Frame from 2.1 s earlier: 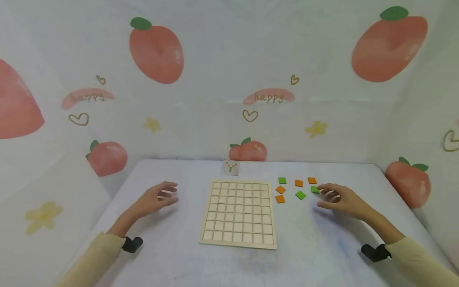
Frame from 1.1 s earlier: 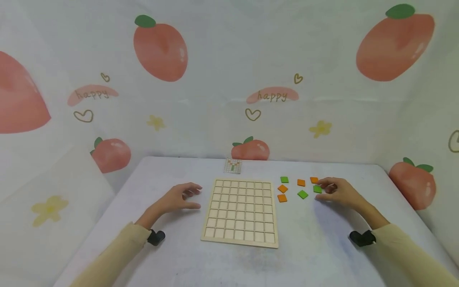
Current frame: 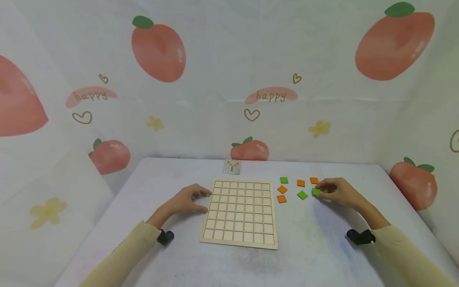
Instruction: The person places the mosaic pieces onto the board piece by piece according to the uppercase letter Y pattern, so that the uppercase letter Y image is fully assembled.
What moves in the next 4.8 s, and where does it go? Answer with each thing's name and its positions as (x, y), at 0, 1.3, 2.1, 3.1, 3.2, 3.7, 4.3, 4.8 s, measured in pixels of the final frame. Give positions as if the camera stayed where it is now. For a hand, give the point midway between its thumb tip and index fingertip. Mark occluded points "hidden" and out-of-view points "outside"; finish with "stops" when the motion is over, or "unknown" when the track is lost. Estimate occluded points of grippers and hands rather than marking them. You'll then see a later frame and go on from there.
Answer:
green square mosaic tile: (316, 192) (296, 197) (279, 202) (250, 217) (248, 220) (239, 223) stops
right hand: (316, 194) (296, 201) (277, 206) (248, 222) (246, 224) (235, 227) stops

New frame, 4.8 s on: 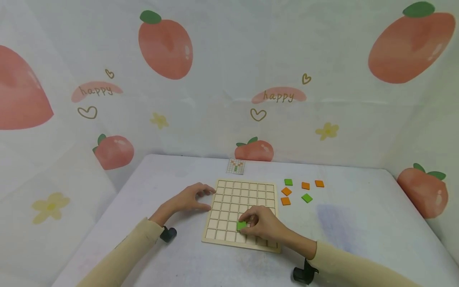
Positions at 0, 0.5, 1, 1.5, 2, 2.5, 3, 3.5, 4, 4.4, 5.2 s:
right hand: (237, 230) (237, 230) (238, 230) (237, 230) (238, 230) (237, 230) (240, 229) (270, 223) (303, 212) (312, 204) (304, 202)

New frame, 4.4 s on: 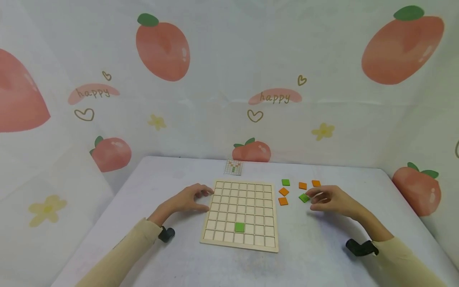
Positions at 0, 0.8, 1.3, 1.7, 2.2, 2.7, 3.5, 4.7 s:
green square mosaic tile: (304, 198) (304, 198) (304, 197) (304, 197) (302, 194) (296, 197) (278, 204) (251, 214)
right hand: (309, 204) (301, 202) (302, 202) (301, 202) (300, 198) (293, 201) (277, 207) (249, 218)

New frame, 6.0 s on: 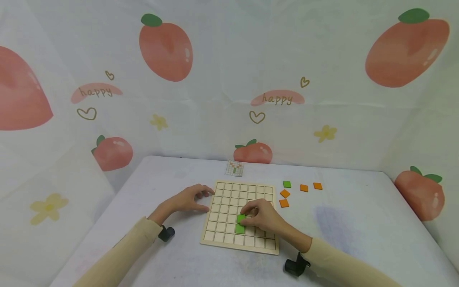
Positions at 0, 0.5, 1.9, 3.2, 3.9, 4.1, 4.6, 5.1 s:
right hand: (238, 222) (237, 222) (244, 219) (298, 208) (308, 191) (301, 187) (291, 182) (286, 184)

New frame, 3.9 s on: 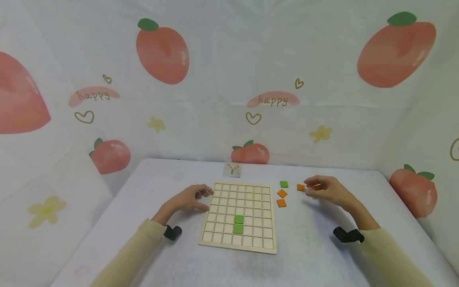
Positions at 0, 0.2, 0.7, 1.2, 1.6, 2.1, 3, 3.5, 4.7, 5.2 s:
green square mosaic tile: (284, 184) (284, 184) (284, 184) (284, 184) (284, 183) (286, 179) (293, 195) (281, 202) (251, 211) (244, 209)
right hand: (305, 190) (298, 186) (288, 182) (283, 184) (282, 185) (284, 182) (291, 198) (281, 205) (250, 214) (241, 212)

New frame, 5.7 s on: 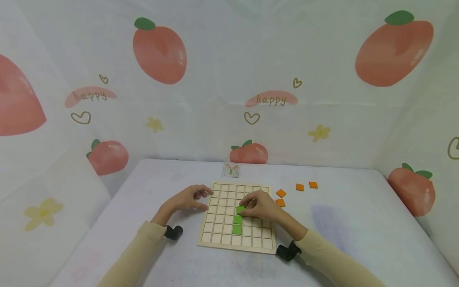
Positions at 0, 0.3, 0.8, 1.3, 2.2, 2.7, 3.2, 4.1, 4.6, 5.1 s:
right hand: (237, 212) (237, 212) (236, 213) (236, 213) (245, 209) (271, 206) (283, 204) stops

